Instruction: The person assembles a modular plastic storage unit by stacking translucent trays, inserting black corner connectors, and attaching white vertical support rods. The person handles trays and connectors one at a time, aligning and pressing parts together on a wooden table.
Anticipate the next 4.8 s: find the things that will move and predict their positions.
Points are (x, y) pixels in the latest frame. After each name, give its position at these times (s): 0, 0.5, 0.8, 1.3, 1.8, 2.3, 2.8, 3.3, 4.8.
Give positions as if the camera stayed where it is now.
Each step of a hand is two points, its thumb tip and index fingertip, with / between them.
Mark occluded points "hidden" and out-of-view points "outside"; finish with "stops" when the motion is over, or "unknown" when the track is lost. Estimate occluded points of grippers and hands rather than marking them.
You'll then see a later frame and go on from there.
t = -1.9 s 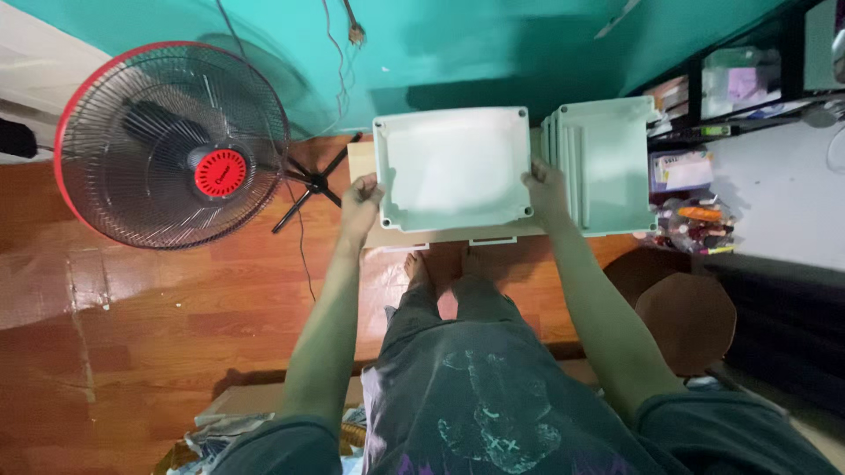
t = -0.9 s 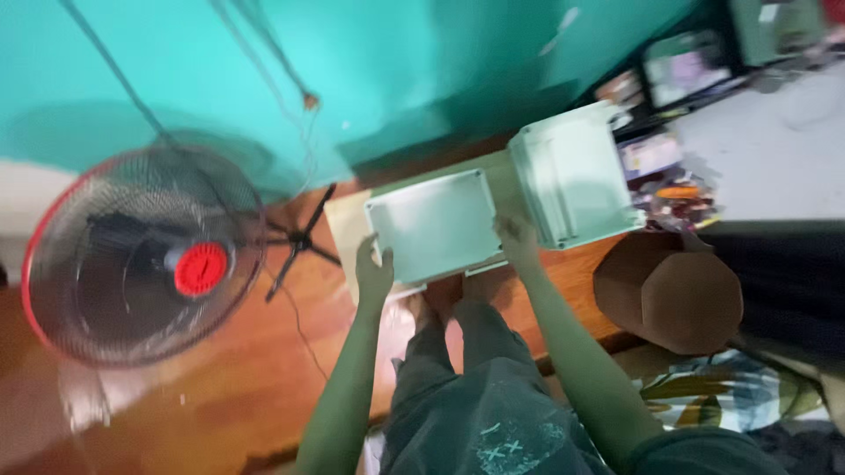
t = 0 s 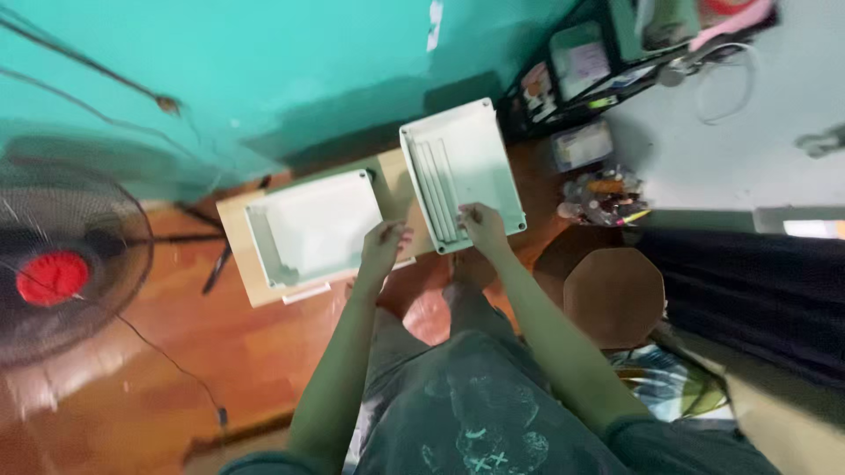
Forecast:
white support rod: (445, 183) (446, 180) (433, 177) (316, 234) (280, 270) (329, 225) (364, 149) (352, 139) (304, 149)
left hand: (398, 228)/(404, 223) (406, 224)/(410, 221) (389, 218)/(393, 214) (279, 238)/(292, 235) (233, 278)/(255, 280) (294, 234)/(315, 236) (358, 198)/(334, 192) (373, 200)/(360, 191) (321, 181)/(324, 180)
right hand: (464, 214)/(460, 210) (449, 213)/(463, 211) (440, 204)/(450, 204) (370, 227)/(366, 219) (333, 251)/(331, 240) (340, 219)/(333, 211) (363, 152)/(367, 150) (348, 147)/(352, 142) (295, 145)/(317, 157)

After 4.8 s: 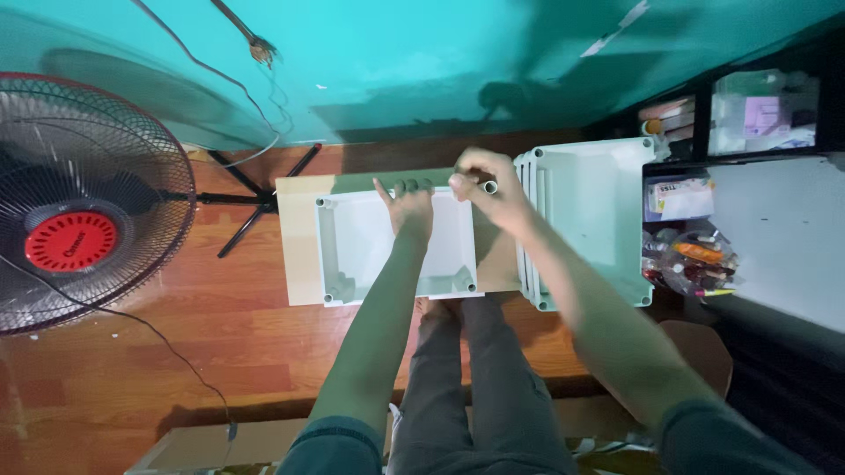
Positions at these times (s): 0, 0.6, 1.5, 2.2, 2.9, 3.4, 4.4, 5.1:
white support rod: (479, 187) (486, 186) (496, 168) (486, 175) (487, 189) (483, 186) (489, 180) (483, 179)
right hand: (455, 172)/(476, 192) (462, 175)/(478, 189) (485, 138)/(480, 178) (464, 153)/(475, 175) (455, 176)/(464, 192) (455, 176)/(469, 190) (474, 148)/(468, 173) (457, 156)/(473, 168)

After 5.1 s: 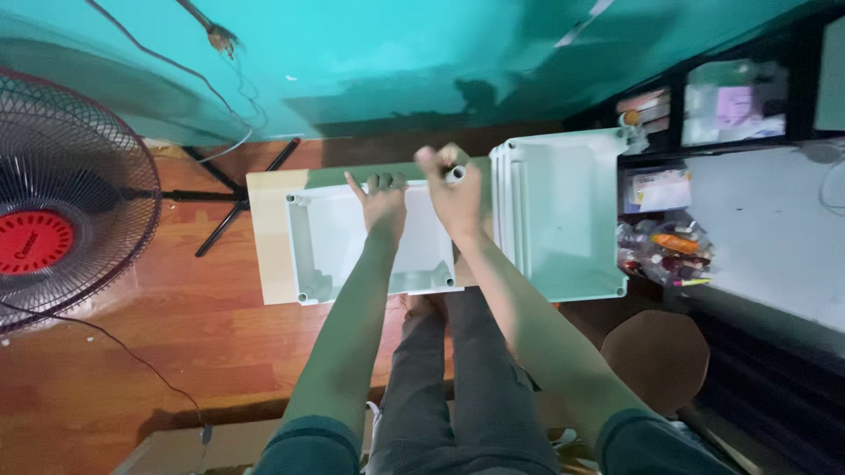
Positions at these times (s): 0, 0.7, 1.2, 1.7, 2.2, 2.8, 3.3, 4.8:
white support rod: (454, 174) (429, 189) stops
white support rod: hidden (511, 214) (511, 214) (511, 214) (524, 211) (416, 342) (327, 347) (325, 181)
left hand: (401, 188)/(397, 181) (420, 242)/(438, 262) (474, 282)/(484, 289) (495, 274)/(500, 274) (472, 288)/(478, 285) (370, 423)/(378, 383) (258, 426)/(271, 404) (293, 244)/(288, 228)
right hand: (423, 153)/(440, 164) (531, 244)/(523, 238) (552, 262)/(546, 258) (533, 247)/(542, 241) (528, 246)/(543, 247) (452, 398)/(442, 378) (339, 397)/(325, 348) (277, 191)/(281, 185)

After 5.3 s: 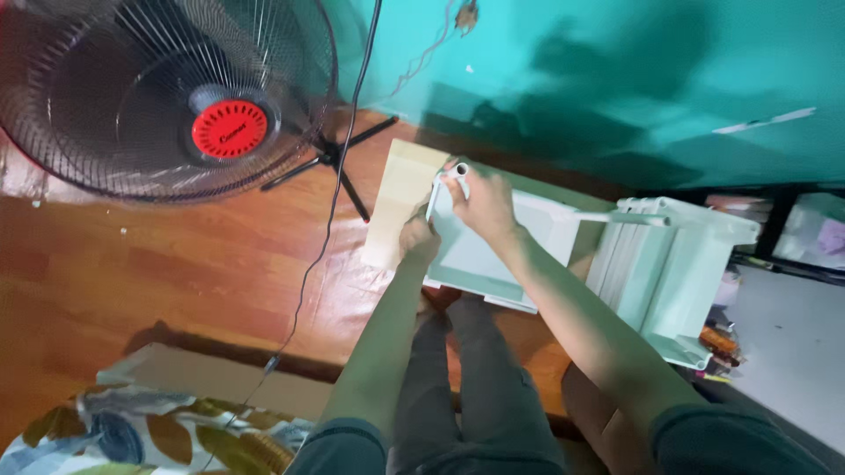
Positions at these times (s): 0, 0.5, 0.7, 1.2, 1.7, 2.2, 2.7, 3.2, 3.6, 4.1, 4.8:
white support rod: (453, 172) (446, 162) (455, 159) (457, 166) (453, 168) (456, 163) (456, 160) (474, 154) (458, 165) (458, 175) (459, 159)
right hand: (444, 179)/(448, 169) (416, 157)/(429, 172) (442, 127)/(439, 160) (423, 155)/(448, 176) (427, 174)/(439, 179) (431, 140)/(448, 167) (439, 125)/(453, 162) (451, 123)/(452, 156) (425, 151)/(445, 176) (426, 164)/(450, 186) (435, 134)/(457, 166)

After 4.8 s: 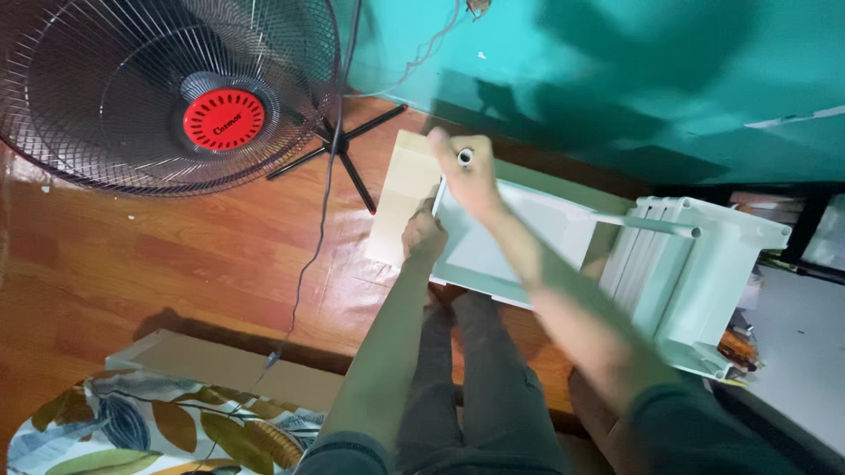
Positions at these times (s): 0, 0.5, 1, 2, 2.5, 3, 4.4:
white plastic tray: (510, 243) (509, 245) (508, 249) (514, 242) (530, 270) stops
white support rod: (463, 158) (458, 165) (464, 174) (469, 184) stops
white support rod: hidden hidden hidden (675, 283) (675, 283) (675, 283) (607, 348)
left hand: (436, 222)/(433, 195) (437, 219)/(434, 195) (436, 223)/(431, 200) (449, 231)/(425, 200) (587, 318)/(585, 317) (671, 353)/(672, 359) (663, 462)/(624, 410)
right hand: (438, 132)/(461, 167) (424, 153)/(455, 173) (429, 171)/(453, 189) (518, 249)/(521, 234) (649, 341)/(635, 332) (728, 372)/(712, 369) (775, 461)/(777, 439)

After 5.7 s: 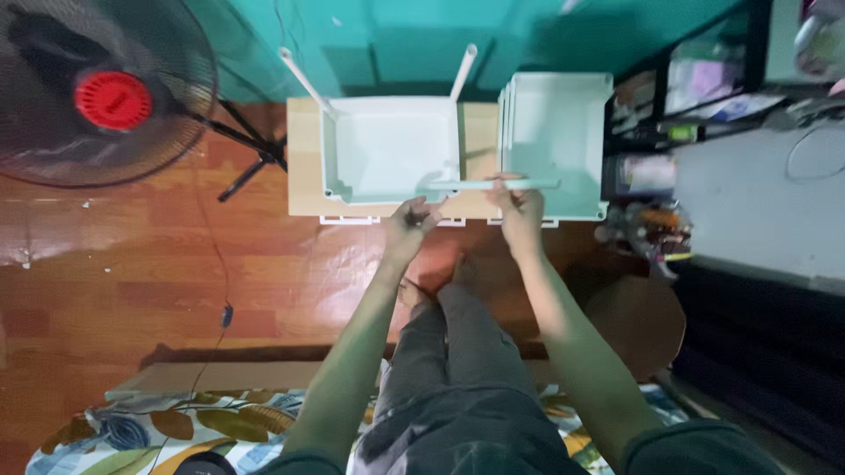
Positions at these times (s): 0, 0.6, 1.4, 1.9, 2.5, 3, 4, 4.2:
white support rod: (492, 185) (497, 200) (461, 191) (443, 195) (439, 197) (446, 202) (445, 198) (440, 198)
left hand: (437, 214)/(425, 197) (449, 201)/(445, 190) (443, 201)/(440, 192) (431, 207)/(432, 203) stops
right hand: (496, 182)/(492, 177) (504, 188)/(507, 185) (455, 184)/(457, 179) (421, 182)/(432, 198) (415, 181)/(426, 194) (418, 196)/(436, 209) (424, 181)/(434, 189) (415, 180)/(421, 196)

